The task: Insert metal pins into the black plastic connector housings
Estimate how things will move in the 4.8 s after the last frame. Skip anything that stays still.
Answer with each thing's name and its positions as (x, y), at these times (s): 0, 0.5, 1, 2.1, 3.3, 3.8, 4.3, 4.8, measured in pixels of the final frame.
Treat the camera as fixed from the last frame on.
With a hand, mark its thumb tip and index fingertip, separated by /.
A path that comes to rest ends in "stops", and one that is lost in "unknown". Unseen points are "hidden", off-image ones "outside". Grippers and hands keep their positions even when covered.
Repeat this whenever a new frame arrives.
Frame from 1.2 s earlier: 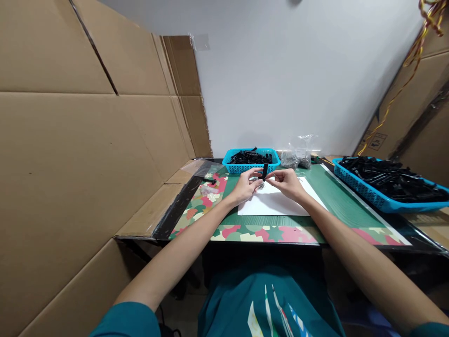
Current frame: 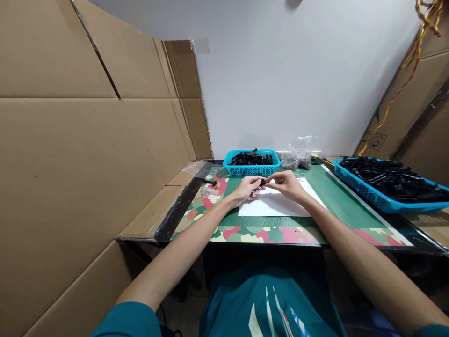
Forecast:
black plastic connector housing: (264, 182) (267, 184) (275, 193) (273, 196) (292, 169) (366, 146) hidden hidden
left hand: (266, 179)/(268, 181) (266, 186)/(265, 183) (268, 196)/(270, 193) (271, 197)/(273, 196) (289, 173)/(286, 170) (364, 150)/(362, 147) (315, 126)/(322, 126) (248, 162)/(252, 161)
right hand: (264, 183)/(266, 185) (268, 180)/(269, 180) (276, 165)/(273, 182) (268, 171)/(275, 189) (292, 154)/(288, 171) (264, 167)/(269, 178) (273, 163)/(276, 177) (283, 159)/(284, 176)

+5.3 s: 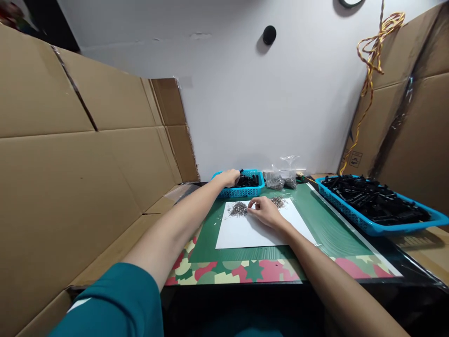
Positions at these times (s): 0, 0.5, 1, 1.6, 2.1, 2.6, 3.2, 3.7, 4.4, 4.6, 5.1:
black plastic connector housing: hidden (230, 189) (243, 202) (241, 204) (244, 206) (247, 200) (250, 200) (247, 197) (245, 198) stops
left hand: (235, 187)/(238, 186) (236, 188)/(240, 186) (248, 202)/(251, 201) (247, 203)/(248, 206) (247, 204)/(249, 206) (244, 198)/(248, 193) (248, 204)/(250, 195) (249, 207)/(250, 197) (247, 209)/(249, 197) (247, 208)/(249, 197) (242, 203)/(250, 203)
right hand: (249, 209)/(250, 211) (251, 211)/(251, 213) (255, 201)/(256, 203) (250, 203)/(253, 206) (249, 205)/(253, 208) (251, 202)/(254, 205) (249, 202)/(252, 206) (246, 205)/(248, 208) (247, 207)/(248, 209) (247, 207)/(247, 210) (244, 205)/(246, 207)

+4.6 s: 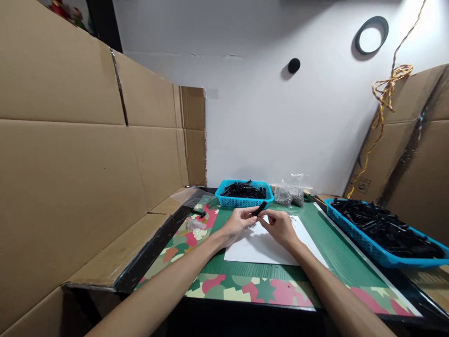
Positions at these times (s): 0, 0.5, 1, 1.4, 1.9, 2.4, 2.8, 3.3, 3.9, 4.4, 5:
black plastic connector housing: (260, 209) (261, 210) (257, 214) (260, 221) (262, 232) (260, 233) (259, 231) (261, 230) stops
left hand: (262, 218)/(262, 207) (258, 212)/(263, 214) (260, 214)/(258, 210) (256, 223)/(256, 221) (257, 237)/(259, 234) (257, 238)/(257, 238) (255, 236)/(251, 239) (256, 235)/(257, 236) (261, 231)/(261, 233) stops
right hand: (260, 217)/(259, 221) (257, 215)/(258, 217) (260, 214)/(261, 218) (268, 204)/(265, 215) (260, 205)/(263, 224) (255, 208)/(263, 228) (255, 207)/(263, 224) (264, 202)/(265, 223) (264, 225)/(264, 230) (269, 228)/(270, 235) (271, 229)/(270, 233)

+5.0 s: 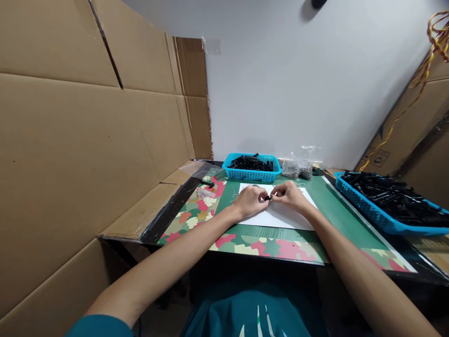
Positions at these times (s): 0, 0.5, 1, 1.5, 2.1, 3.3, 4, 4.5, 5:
black plastic connector housing: (267, 198) (266, 188) (270, 177) stops
left hand: (268, 201)/(268, 202) (265, 192)/(267, 185) (261, 184)/(266, 182) (261, 185)/(266, 184) stops
right hand: (275, 197)/(273, 201) (275, 189)/(276, 194) (273, 187)/(270, 189) (270, 189)/(268, 192) (270, 189)/(268, 193) (271, 190)/(270, 196) (272, 189)/(270, 195) (270, 189)/(269, 192) (269, 189)/(267, 187)

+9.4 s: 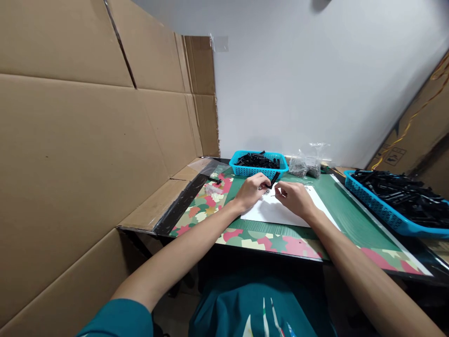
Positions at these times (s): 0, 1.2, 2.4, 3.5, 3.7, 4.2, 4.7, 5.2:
black plastic connector housing: (274, 179) (274, 181) (275, 179) (275, 178) (274, 178) (275, 180) (274, 185) (282, 198)
left hand: (265, 186)/(270, 187) (267, 187)/(271, 189) (268, 187)/(272, 185) (265, 184)/(270, 186) (266, 185)/(270, 186) (273, 188)/(271, 185) (274, 190)/(274, 186) (277, 200)/(278, 200)
right hand: (281, 192)/(277, 195) (281, 193)/(277, 197) (278, 187)/(273, 188) (279, 188)/(273, 190) (278, 188)/(272, 190) (276, 184)/(274, 186) (276, 186)/(277, 190) (292, 170)/(284, 183)

